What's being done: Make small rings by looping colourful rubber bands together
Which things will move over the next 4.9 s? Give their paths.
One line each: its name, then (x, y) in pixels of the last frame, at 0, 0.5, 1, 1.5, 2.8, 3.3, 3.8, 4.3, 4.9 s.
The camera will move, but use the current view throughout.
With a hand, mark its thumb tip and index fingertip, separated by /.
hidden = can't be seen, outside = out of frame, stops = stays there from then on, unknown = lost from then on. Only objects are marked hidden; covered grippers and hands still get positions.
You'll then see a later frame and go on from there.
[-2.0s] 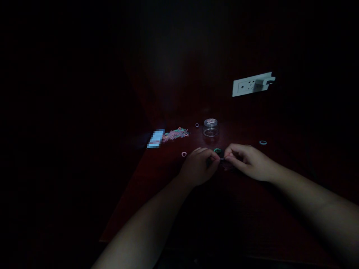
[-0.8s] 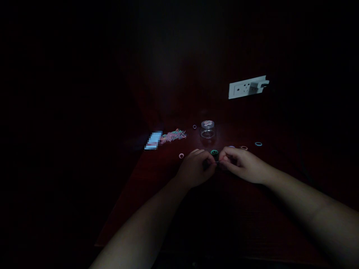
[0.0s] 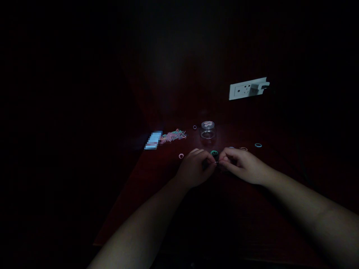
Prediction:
purple rubber band: (218, 162) (218, 164) (218, 164) (218, 164) (218, 162) (218, 161) (218, 160) (236, 150) (248, 157)
right hand: (220, 163)/(222, 165) (220, 165)/(223, 167) (220, 165)/(222, 167) (221, 166)/(223, 167) (221, 163)/(223, 165) (221, 165)/(224, 165) (220, 163)/(223, 165) (239, 153)/(241, 156) (253, 160)/(253, 161)

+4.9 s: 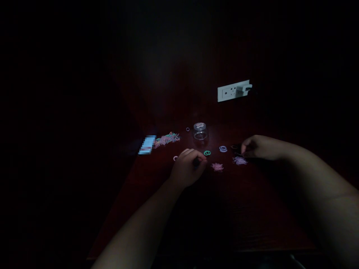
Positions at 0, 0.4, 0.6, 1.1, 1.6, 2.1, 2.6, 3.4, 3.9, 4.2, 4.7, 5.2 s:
purple rubber band: (239, 154) (241, 156) (241, 157) (220, 163) (221, 165) (240, 157) hidden hidden hidden hidden hidden hidden
pale yellow rubber band: hidden hidden hidden hidden hidden hidden hidden hidden hidden hidden (160, 147) (202, 149)
left hand: (205, 160)/(205, 162) (205, 160)/(205, 162) (205, 160)/(206, 162) (206, 161)/(206, 162) (206, 161)/(206, 163) (206, 162)/(206, 163) (206, 160)/(205, 162) (163, 151)/(161, 144) (169, 149)/(167, 146) (168, 150)/(166, 147) (162, 147)/(161, 147) (197, 150)/(197, 150)
right hand: (243, 156)/(244, 157) (243, 158)/(243, 158) (244, 158)/(244, 158) (224, 162)/(224, 164) (225, 162)/(224, 164) (244, 157)/(243, 158) (239, 146)/(238, 148) (234, 142)/(235, 144) (232, 144)/(232, 147) (232, 144)/(232, 147) (230, 146)/(232, 149) (219, 156)/(215, 150)

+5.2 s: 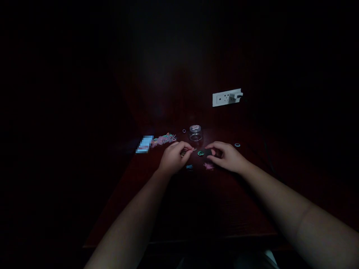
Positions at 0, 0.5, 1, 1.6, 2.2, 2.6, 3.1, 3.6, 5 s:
pale yellow rubber band: (194, 149) (201, 153) (202, 156) (202, 155) (201, 155) (202, 156) (203, 157) (202, 157) (176, 165)
left hand: (190, 150)/(190, 150) (199, 156)/(199, 155) (200, 158)/(200, 155) (200, 157)/(200, 156) (197, 156)/(199, 156) (199, 158)/(199, 156) (201, 158)/(201, 157) (200, 158)/(201, 158) (173, 166)/(174, 166)
right hand: (209, 156)/(206, 151) (203, 156)/(201, 153) (203, 157)/(204, 159) (205, 156)/(203, 159) (205, 155)/(204, 158) (205, 156)/(204, 158) (204, 157)/(205, 160) stops

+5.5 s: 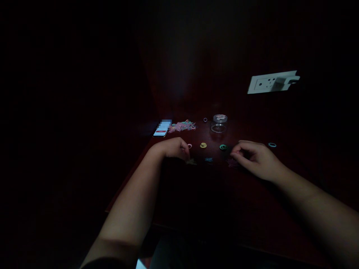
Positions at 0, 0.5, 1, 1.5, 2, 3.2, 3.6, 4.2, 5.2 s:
left hand: (187, 161)/(189, 159) (188, 161)/(188, 160) (173, 137)/(175, 135) (181, 136)/(182, 133) (182, 135)/(181, 131) (180, 138)/(180, 137) (181, 141)/(182, 139) (177, 132)/(178, 132) (177, 133)/(179, 130)

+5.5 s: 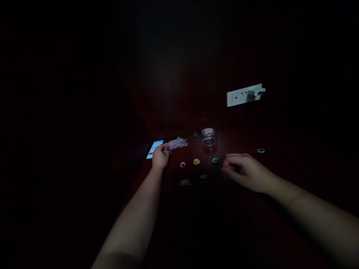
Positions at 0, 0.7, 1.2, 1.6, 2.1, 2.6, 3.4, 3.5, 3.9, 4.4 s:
yellow rubber band: (169, 151) (176, 149) (214, 161) (219, 165) stops
left hand: (168, 151)/(168, 147) (175, 150)/(176, 146) (209, 164)/(213, 159) (215, 168)/(219, 163) stops
right hand: (222, 170)/(226, 175) (222, 168)/(226, 173) (222, 168)/(219, 164) (223, 168)/(221, 170) (222, 168)/(222, 170) (222, 167)/(222, 169) (222, 167)/(223, 170) (222, 167)/(223, 170) (222, 167)/(223, 172) (223, 166)/(220, 170)

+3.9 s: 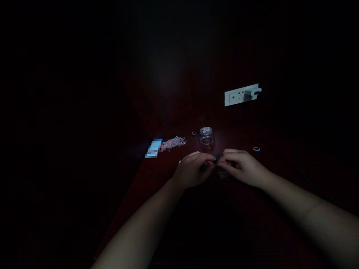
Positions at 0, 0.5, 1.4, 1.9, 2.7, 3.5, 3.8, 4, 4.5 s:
yellow rubber band: (216, 164) (216, 163) (188, 166) (182, 168) (182, 170) (182, 171) (182, 173) (182, 175) (183, 178)
left hand: (212, 167)/(215, 161) (211, 167)/(215, 161) (185, 167)/(187, 165) (179, 170)/(181, 170) (180, 172)/(181, 172) (181, 172)/(182, 174) (180, 176)/(182, 175) (180, 178)/(181, 177) (182, 180)/(183, 179)

